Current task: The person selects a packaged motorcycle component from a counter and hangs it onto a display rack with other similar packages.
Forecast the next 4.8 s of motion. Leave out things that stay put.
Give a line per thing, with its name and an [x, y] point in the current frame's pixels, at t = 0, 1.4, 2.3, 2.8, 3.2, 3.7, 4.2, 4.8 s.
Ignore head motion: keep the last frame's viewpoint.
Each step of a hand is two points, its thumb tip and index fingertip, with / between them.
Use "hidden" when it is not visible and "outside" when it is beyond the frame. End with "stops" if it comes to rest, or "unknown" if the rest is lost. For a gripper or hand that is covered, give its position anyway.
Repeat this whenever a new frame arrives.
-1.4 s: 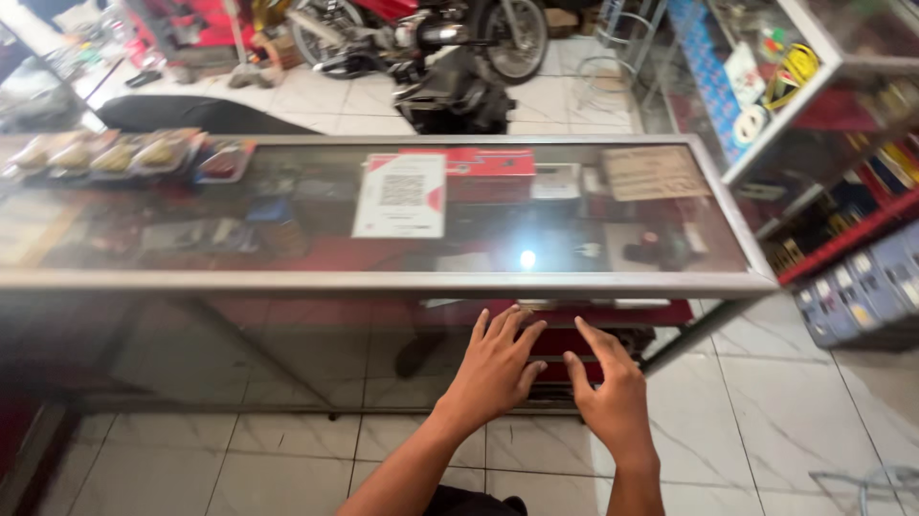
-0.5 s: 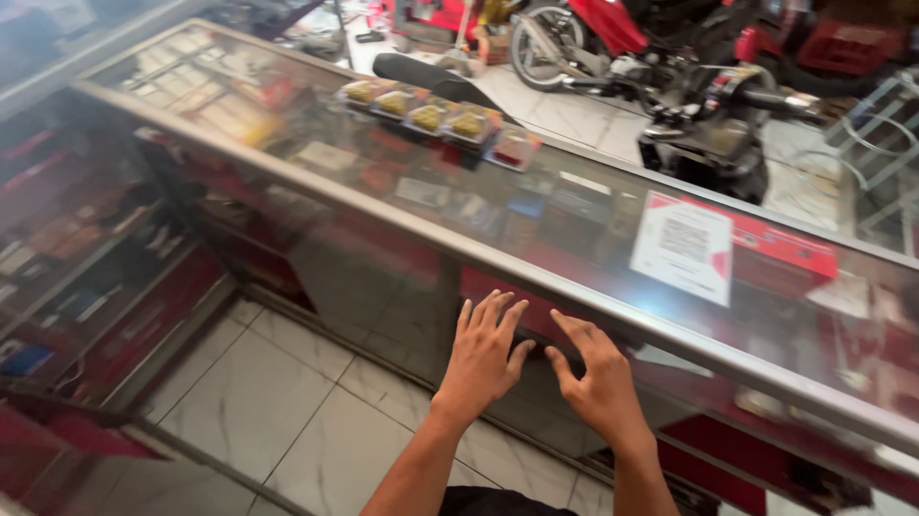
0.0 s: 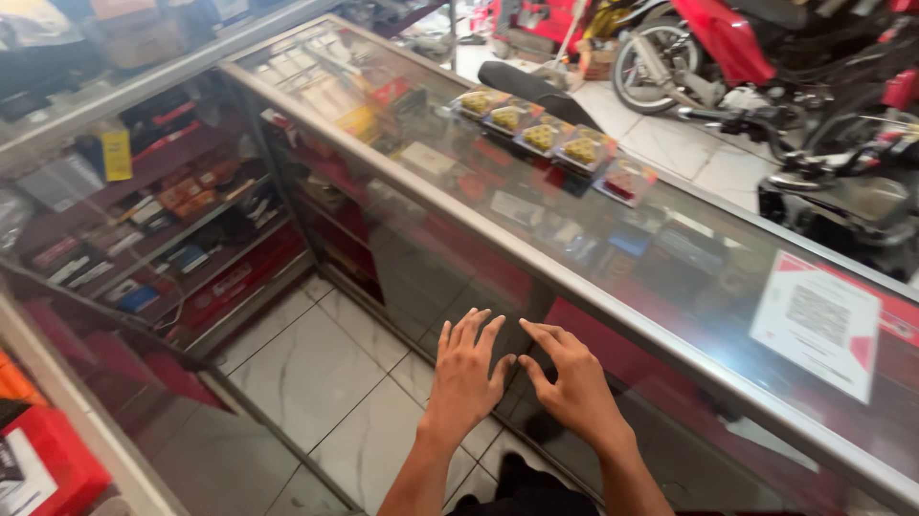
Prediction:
left hand: [508, 357]/[499, 317] [418, 167]/[411, 139] [433, 83]/[438, 53] [470, 94]/[467, 78] [474, 98]/[468, 84] [476, 97]/[473, 86] [463, 105]/[458, 88] [455, 104]/[460, 92]
right hand: [523, 361]/[523, 322] [428, 159]/[430, 134] [446, 93]/[461, 77] [467, 111]/[487, 89] [464, 115]/[477, 91] [481, 115]/[493, 99] [475, 109]/[487, 92] [461, 100]/[474, 82]

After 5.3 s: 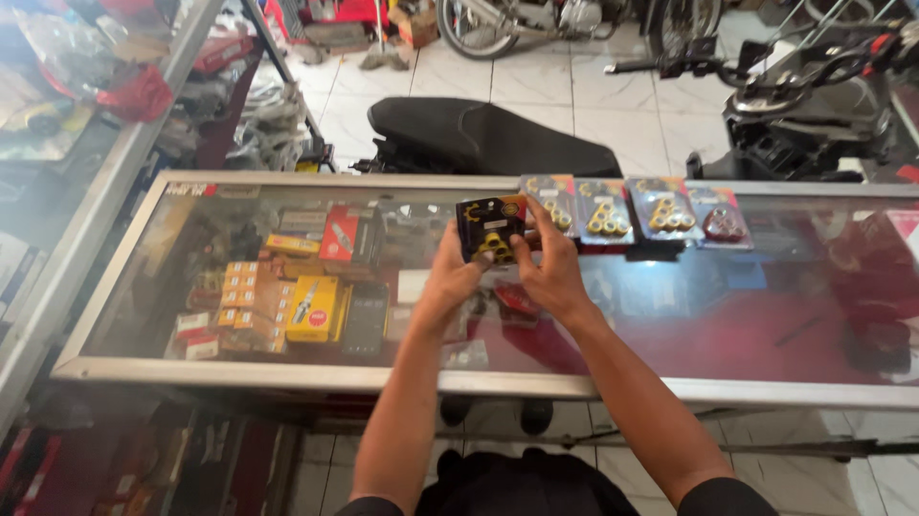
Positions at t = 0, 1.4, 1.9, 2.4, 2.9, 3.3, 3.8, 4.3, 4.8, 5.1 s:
blister pack of yellow roller weights: [492, 232] [525, 335] [685, 410] [804, 471] outside outside outside outside outside outside
left hand: [493, 253]/[479, 218] [509, 302]/[514, 312] [688, 374]/[693, 381] [818, 453]/[806, 437] outside outside outside outside outside outside
right hand: [513, 240]/[527, 195] [533, 365]/[564, 312] [692, 439]/[731, 393] [832, 514]/[869, 483] outside outside outside outside outside outside

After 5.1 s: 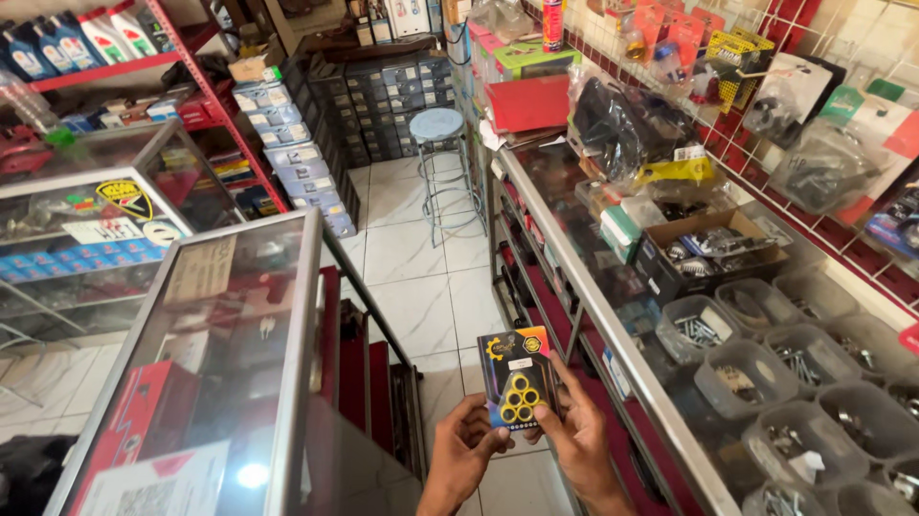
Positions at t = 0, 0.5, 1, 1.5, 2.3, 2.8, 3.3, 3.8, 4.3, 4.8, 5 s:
blister pack of yellow roller weights: [518, 378] [544, 324] [552, 288] [516, 235] [434, 208] [436, 167] [462, 147] [455, 129] [448, 113] [448, 105] [451, 94]
left hand: [506, 432]/[500, 402] [525, 364]/[514, 335] [531, 312]/[522, 287] [508, 248]/[488, 216] [431, 224]/[409, 202] [432, 184]/[413, 162] [456, 157]/[439, 139] [448, 139]/[438, 122] [438, 121]/[439, 103] [439, 110]/[440, 95] [444, 100]/[441, 85]
right hand: [536, 406]/[550, 354] [565, 341]/[574, 300] [565, 303]/[581, 266] [522, 250]/[548, 219] [438, 219]/[455, 190] [441, 175]/[457, 151] [467, 155]/[483, 136] [457, 135]/[475, 119] [445, 122]/[469, 109] [446, 116]/[470, 103] [449, 102]/[471, 89]

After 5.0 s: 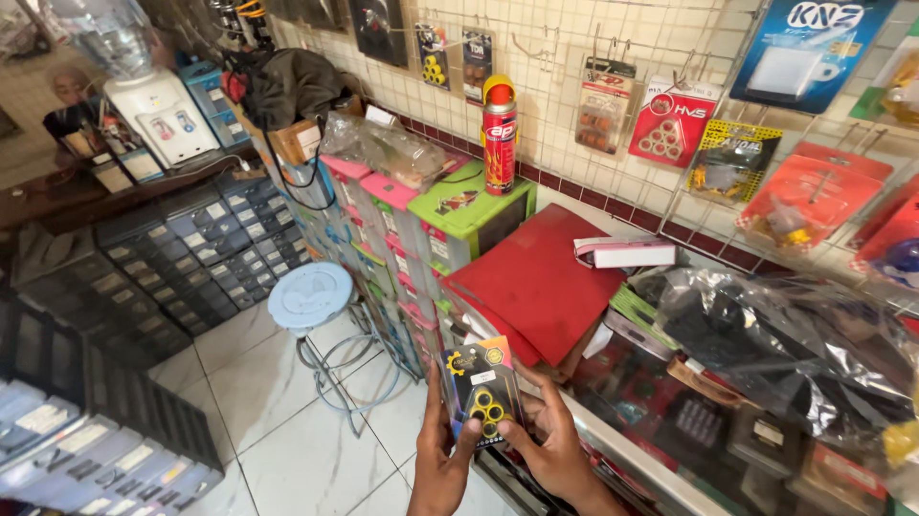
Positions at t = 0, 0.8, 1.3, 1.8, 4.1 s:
blister pack of yellow roller weights: [481, 391] [561, 282] [602, 255] [627, 158] [699, 13]
left hand: [478, 418]/[435, 366] [534, 304]/[522, 263] [568, 272]/[567, 239] [588, 168]/[595, 137] outside
right hand: [499, 424]/[514, 365] [573, 304]/[599, 262] [611, 278]/[647, 240] [633, 201]/[689, 148] [663, 74]/[720, 41]

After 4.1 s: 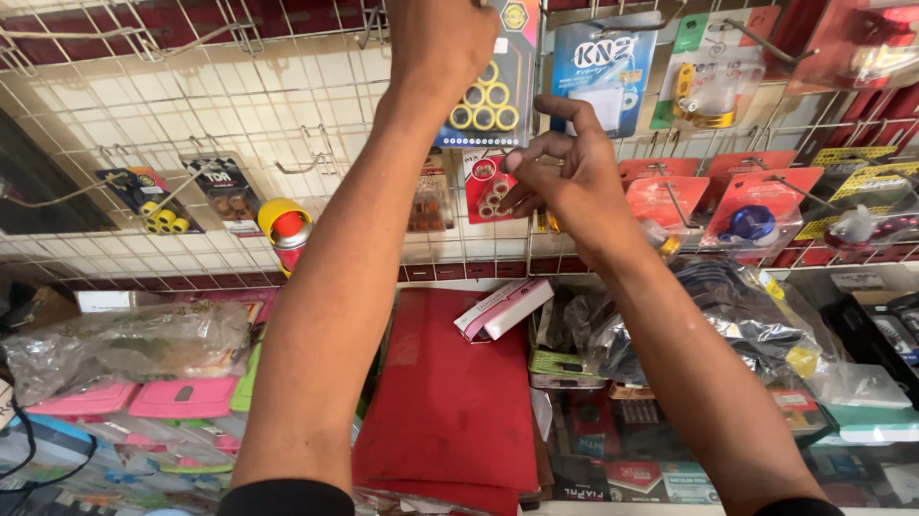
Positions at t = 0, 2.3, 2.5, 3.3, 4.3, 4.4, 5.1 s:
right hand: [510, 160]/[539, 103] [521, 101]/[506, 83] [514, 96]/[507, 75] [517, 104]/[499, 82] [523, 103]/[486, 55] [530, 106]/[494, 59] [538, 139]/[512, 86]

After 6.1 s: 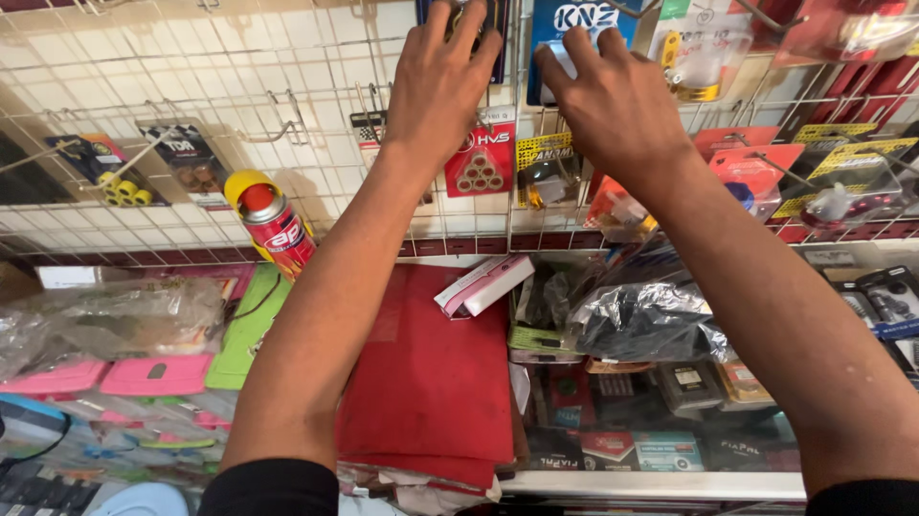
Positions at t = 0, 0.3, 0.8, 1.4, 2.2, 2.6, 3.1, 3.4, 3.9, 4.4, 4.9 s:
left hand: [448, 88]/[484, 41] [445, 87]/[485, 24] [448, 78]/[481, 28] [455, 142]/[463, 79] [413, 389]/[389, 356] outside/[342, 515] outside outside outside outside outside
right hand: [587, 88]/[553, 49] [571, 111]/[545, 50] [569, 115]/[543, 58] [578, 152]/[579, 92] [469, 392]/[453, 348] [430, 489]/[405, 450] outside outside outside outside outside

